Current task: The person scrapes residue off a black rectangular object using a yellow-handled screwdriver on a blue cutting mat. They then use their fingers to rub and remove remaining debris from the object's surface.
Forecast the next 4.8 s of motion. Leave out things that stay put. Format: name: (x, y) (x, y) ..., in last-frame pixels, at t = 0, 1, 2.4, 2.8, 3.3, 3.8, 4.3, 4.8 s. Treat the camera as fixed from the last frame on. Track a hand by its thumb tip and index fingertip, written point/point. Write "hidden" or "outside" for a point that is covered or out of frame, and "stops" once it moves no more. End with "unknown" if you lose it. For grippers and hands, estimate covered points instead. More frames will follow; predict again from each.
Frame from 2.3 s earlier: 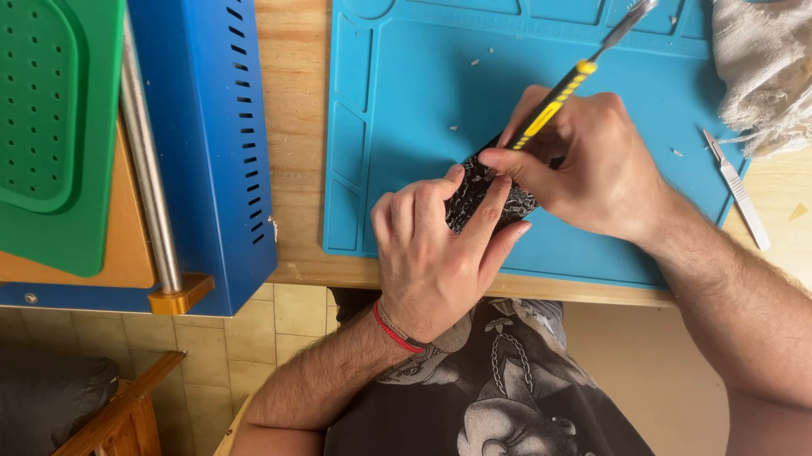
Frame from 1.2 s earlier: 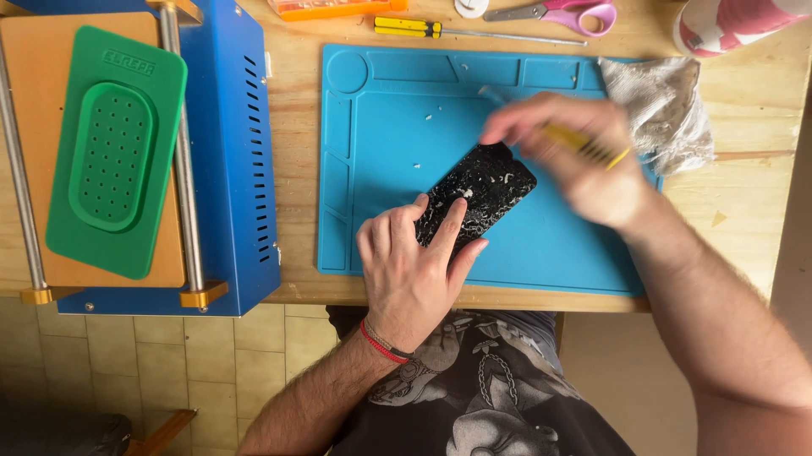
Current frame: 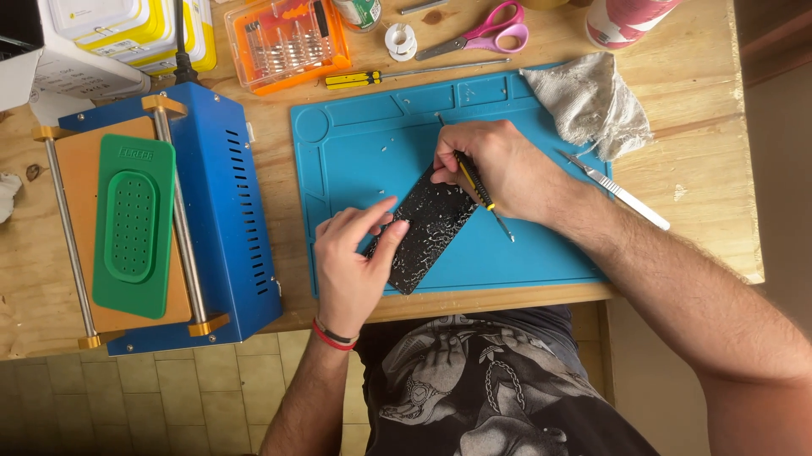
yellow and black pry tool: (473, 180) (497, 148) (485, 158) (529, 145) (613, 184) (562, 156) (556, 155) (543, 200)
black phone screen: (425, 229) (419, 221) (426, 206) (432, 207) (437, 196) (441, 202) (436, 199) (431, 207)
left hand: (404, 223)/(397, 200) (392, 223)/(390, 221) (414, 229)/(396, 206) (453, 258)/(417, 198) (477, 279)/(468, 200) (447, 235)/(470, 202) (454, 243)/(450, 213) (374, 198)/(390, 183)
right hand: (434, 175)/(458, 172) (447, 135)/(492, 137) (422, 146)/(477, 150) (471, 109)/(479, 112) (544, 181)/(550, 177) (504, 161)/(540, 157) (493, 174)/(527, 165) (477, 212)/(496, 216)

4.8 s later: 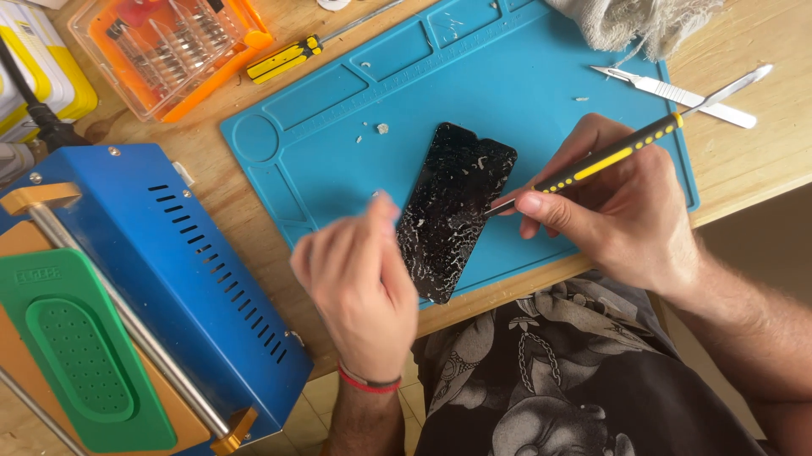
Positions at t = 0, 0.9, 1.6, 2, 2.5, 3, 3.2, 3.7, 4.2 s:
yellow and black pry tool: (606, 157) (702, 123) (616, 124) (605, 129) (605, 141) (605, 137) (606, 134) (603, 139) (617, 142)
black phone screen: (452, 213) (452, 213) (465, 194) stops
left hand: (375, 225)/(388, 196) (403, 245)/(423, 229) (484, 222)/(490, 189) stops
right hand: (516, 200)/(541, 194) (647, 133)/(634, 133) (526, 157)/(573, 132) (519, 152)/(565, 135) (520, 161)/(570, 140) (518, 161)/(569, 142) (523, 165)/(568, 142) (520, 162)/(567, 141) (528, 158)/(575, 142)

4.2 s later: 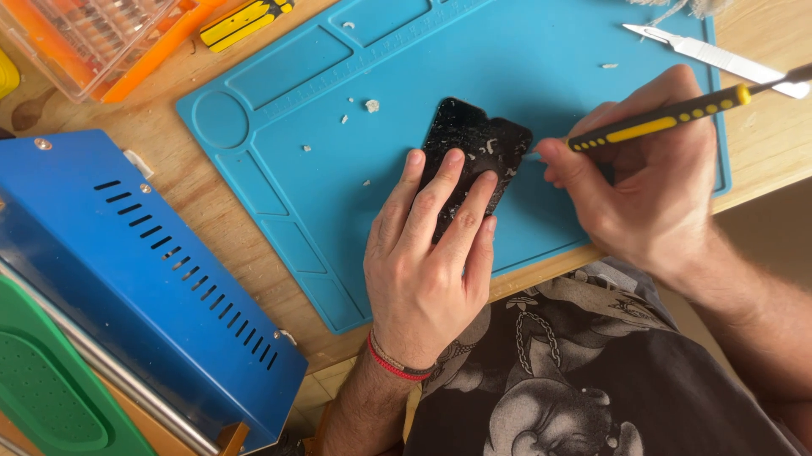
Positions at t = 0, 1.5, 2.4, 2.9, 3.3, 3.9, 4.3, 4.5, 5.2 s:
yellow and black pry tool: (651, 123) (620, 126) (601, 131) (600, 126) (590, 116) (679, 101) (643, 100) (664, 100) (639, 96)
right hand: (542, 140)/(599, 122) (518, 152)/(561, 138) (507, 151)/(545, 145) (507, 148)/(543, 145) (495, 130)/(548, 121) (563, 113)/(620, 100) (537, 119)/(592, 106) (554, 116)/(616, 105) (537, 128)/(591, 112)

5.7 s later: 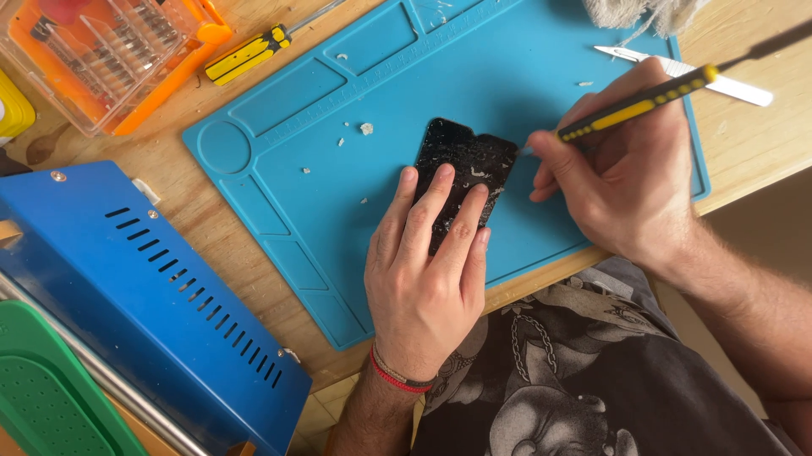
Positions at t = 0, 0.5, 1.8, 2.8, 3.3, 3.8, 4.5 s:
yellow and black pry tool: (632, 106) (623, 114) (617, 121) (652, 92) (600, 127) (593, 133) (627, 109)
right hand: (532, 133)/(586, 114) (527, 144)/(578, 125) (525, 142)/(571, 126) (541, 116)/(602, 94) (511, 147)/(550, 133) (508, 149)/(549, 142) (528, 138)/(551, 153)

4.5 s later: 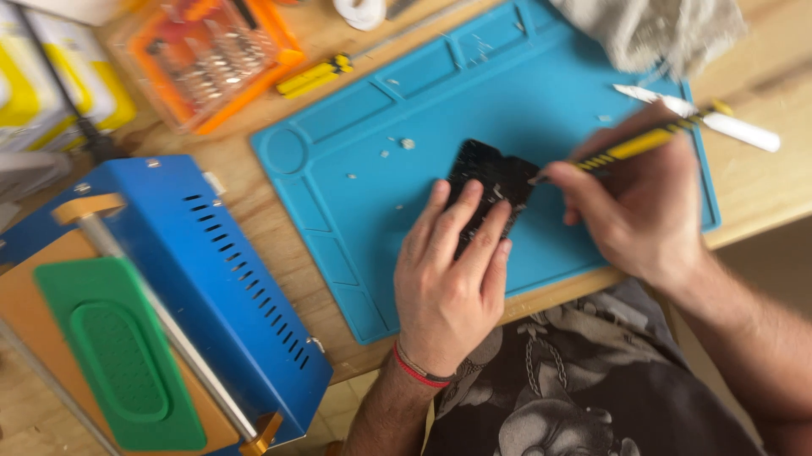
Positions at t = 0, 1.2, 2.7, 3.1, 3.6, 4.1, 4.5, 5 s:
yellow and black pry tool: (634, 143) (653, 175) (619, 176) (616, 189) (615, 190) (602, 212) (652, 173) (633, 142)
left hand: (503, 241)/(509, 206) (514, 254)/(501, 216) (494, 241)/(498, 213) (495, 242)/(498, 213) (497, 240)/(500, 213) (510, 256)/(477, 237) (483, 277)/(469, 256) (502, 252)/(488, 228)
right hand: (545, 162)/(565, 177) (561, 191)/(573, 175) (534, 193)/(554, 196) (534, 206)/(552, 206) (530, 210)/(550, 208) (527, 201)/(545, 202) (553, 189)/(574, 184) (545, 169)/(569, 161)

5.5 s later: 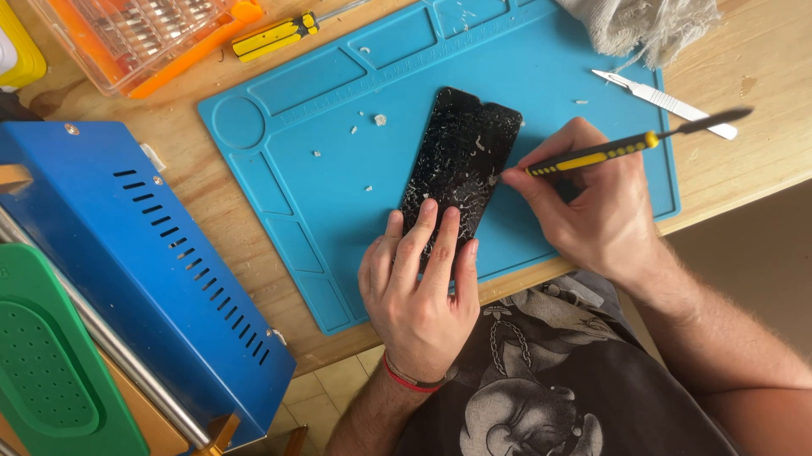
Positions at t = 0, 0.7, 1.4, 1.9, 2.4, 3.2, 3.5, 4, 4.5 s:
yellow and black pry tool: (589, 156) (595, 154) (587, 154) (590, 163) (588, 165) (597, 161) (594, 168) (582, 173) (574, 173)
right hand: (507, 173)/(530, 169) (509, 167)/(532, 161) (506, 173)/(523, 171) (509, 171)/(528, 170) (507, 175)/(525, 173) (514, 168)/(536, 165) (511, 175)/(531, 171) (502, 181)/(522, 179) (496, 180)/(514, 178)

